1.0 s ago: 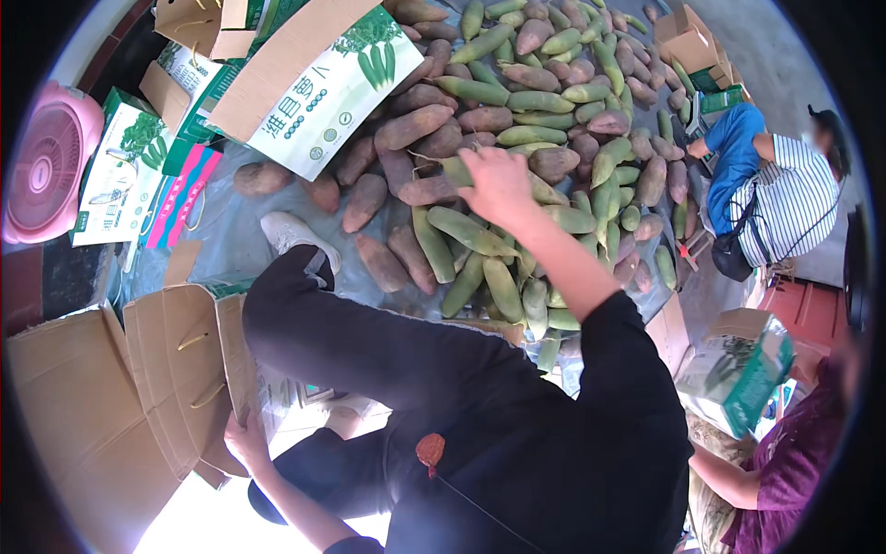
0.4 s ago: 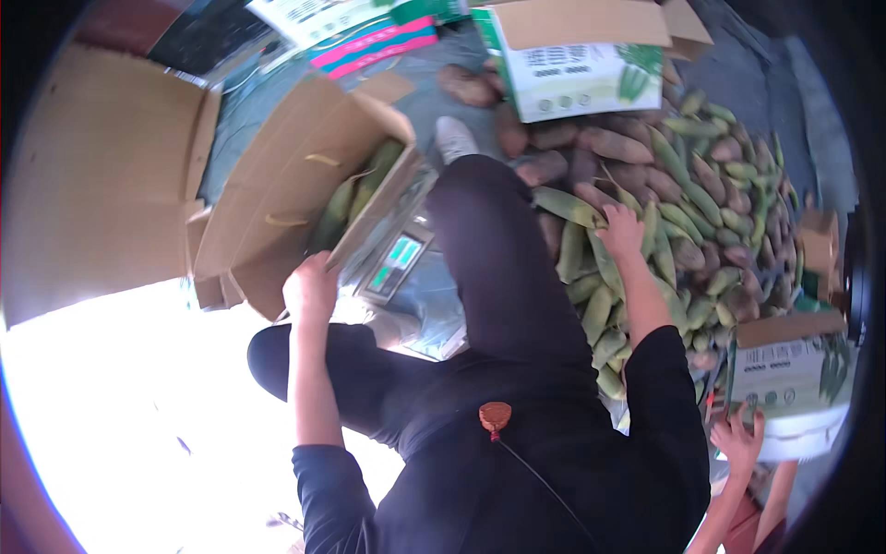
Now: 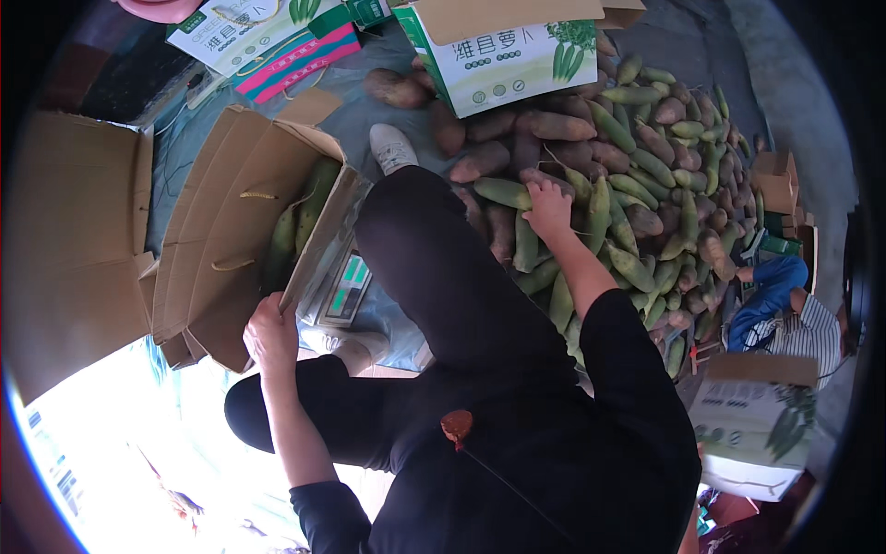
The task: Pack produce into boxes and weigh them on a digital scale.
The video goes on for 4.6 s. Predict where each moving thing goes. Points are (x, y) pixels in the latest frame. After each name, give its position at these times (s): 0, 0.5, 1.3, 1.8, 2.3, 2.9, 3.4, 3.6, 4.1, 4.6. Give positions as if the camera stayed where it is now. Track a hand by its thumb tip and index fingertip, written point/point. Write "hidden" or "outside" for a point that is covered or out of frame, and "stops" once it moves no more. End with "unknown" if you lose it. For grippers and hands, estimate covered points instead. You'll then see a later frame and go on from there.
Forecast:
green radish: (504, 193) (512, 139) hidden hidden hidden hidden hidden hidden hidden hidden
green radish: (637, 274) (637, 274) (637, 274) (637, 274) (633, 275) (628, 233) (595, 105) (356, 151) hidden hidden
left hand: (292, 304)/(287, 300) (303, 300)/(300, 298) (289, 296)/(282, 290) (282, 299)/(274, 284) (279, 301)/(269, 288) (284, 297)/(274, 283) (292, 299)/(284, 299) (293, 295)/(284, 290) (287, 298)/(273, 285) (281, 298)/(271, 284)
right hand: (531, 216)/(535, 186) (548, 161)/(547, 127) (515, 176)/(520, 165) (609, 251)/(610, 244) (604, 252)/(602, 251) (665, 242)/(665, 243) (684, 111)/(645, 88) (366, 102)/(345, 97) (558, 148)/(552, 140) (617, 276)/(615, 272)

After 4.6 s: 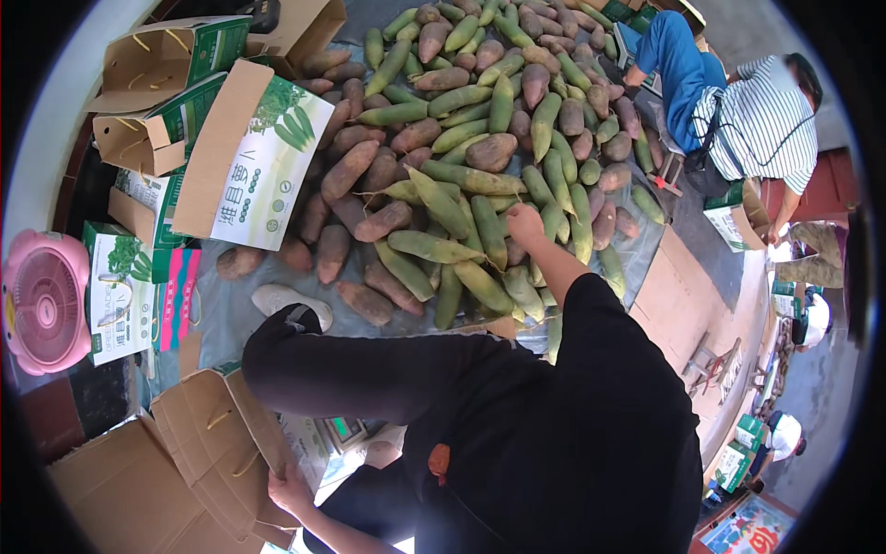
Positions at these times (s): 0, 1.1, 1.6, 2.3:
long green radish: (472, 179) (463, 181) (450, 175) (495, 182)
right hand: (510, 217)/(507, 214) (499, 194)/(503, 183) (467, 177)/(471, 170) (424, 174)/(422, 171)

